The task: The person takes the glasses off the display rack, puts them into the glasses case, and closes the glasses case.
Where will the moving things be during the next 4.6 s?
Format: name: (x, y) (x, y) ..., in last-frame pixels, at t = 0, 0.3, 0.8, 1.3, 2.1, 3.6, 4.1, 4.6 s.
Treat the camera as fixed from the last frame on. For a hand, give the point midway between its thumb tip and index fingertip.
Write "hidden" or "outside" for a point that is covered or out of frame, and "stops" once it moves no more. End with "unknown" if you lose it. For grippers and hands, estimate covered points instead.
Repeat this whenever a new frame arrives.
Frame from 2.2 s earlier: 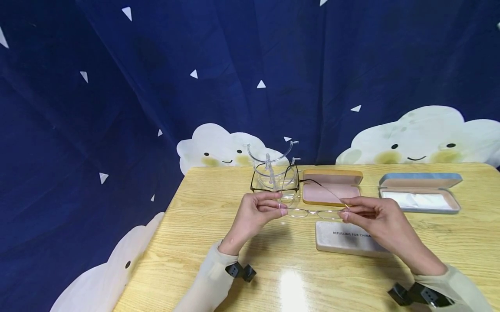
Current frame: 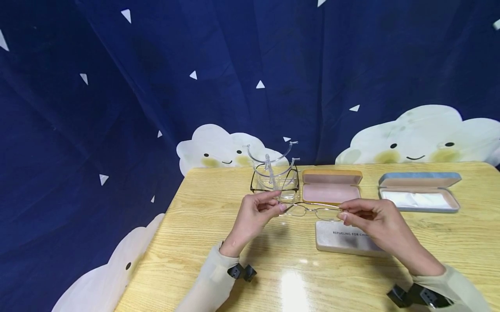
thin gold wire-frame glasses: (312, 210) (312, 210) (312, 210) (313, 210) (315, 209) (340, 182) (336, 184) (336, 187)
left hand: (286, 199) (288, 201) (289, 203) (290, 206) (292, 209) (317, 181) (319, 186) (322, 189)
right hand: (340, 211) (341, 210) (342, 211) (342, 209) (344, 208) (370, 183) (366, 184) (364, 185)

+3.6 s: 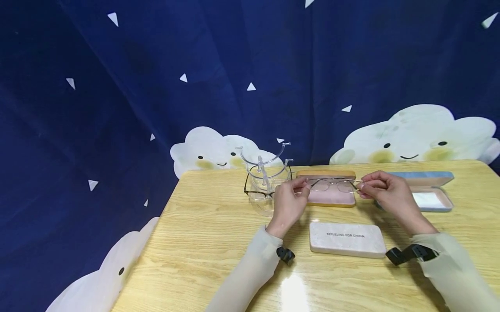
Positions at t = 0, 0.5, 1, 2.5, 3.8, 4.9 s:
thin gold wire-frame glasses: (333, 183) (329, 185) (329, 187) (326, 194) (332, 201) (332, 201)
left hand: (310, 182) (312, 187) (316, 190) (313, 194) (311, 191) (311, 189)

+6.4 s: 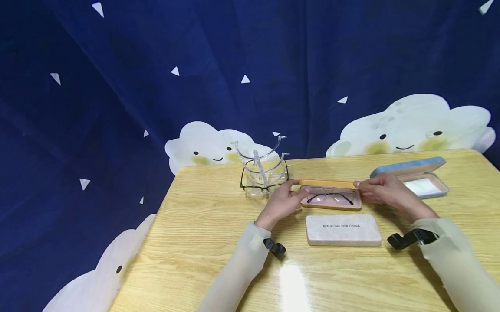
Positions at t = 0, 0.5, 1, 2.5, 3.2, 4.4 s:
black-framed glasses: (264, 188) (264, 188) (264, 188) (264, 188) (265, 189) (282, 209)
orange glasses case: (330, 194) (328, 186) stops
left hand: (307, 184) (309, 187) (308, 187) (240, 179) (246, 185) (258, 202)
right hand: (356, 185) (357, 183) (353, 179) (295, 178) (288, 179) (307, 192)

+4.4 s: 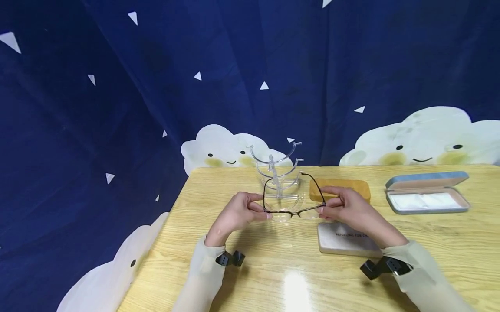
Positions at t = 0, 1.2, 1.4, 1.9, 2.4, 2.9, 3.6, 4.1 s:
black-framed glasses: (295, 213) (328, 208) (336, 203) stops
left hand: (271, 206) (302, 198) (309, 193) stops
right hand: (320, 198) (360, 197) (367, 192) (367, 192) (366, 192) (364, 197) (362, 201) (362, 201)

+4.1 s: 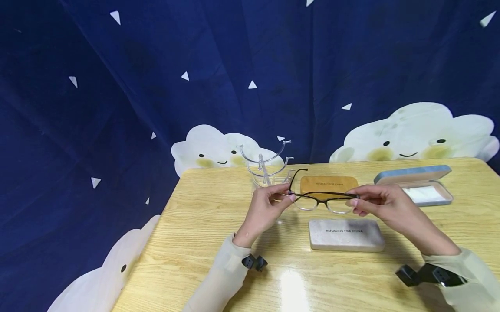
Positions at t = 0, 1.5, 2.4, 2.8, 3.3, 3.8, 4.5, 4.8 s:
black-framed glasses: (322, 201) (323, 200) (340, 198) (372, 191) (403, 188) (416, 184) (414, 186) (411, 187)
left hand: (296, 190) (300, 195) (315, 199) (342, 194) (370, 194) (384, 183) (389, 182) (393, 179)
right hand: (351, 197) (351, 196) (367, 190) (397, 184) (424, 182) (438, 179) (442, 183) (442, 187)

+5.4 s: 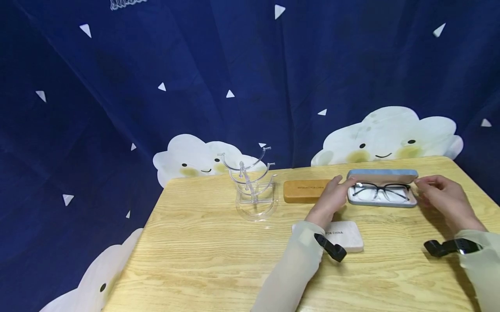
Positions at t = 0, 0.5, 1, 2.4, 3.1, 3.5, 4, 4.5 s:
blue glasses case: (382, 188) (382, 189) (379, 193) (377, 199) (377, 199) (374, 194) stops
left hand: (351, 174) (354, 178) (351, 181) (350, 187) (350, 194) (351, 190) (350, 187) (340, 183)
right hand: (421, 180) (420, 173) (416, 177) (407, 187) (404, 194) (406, 191) stops

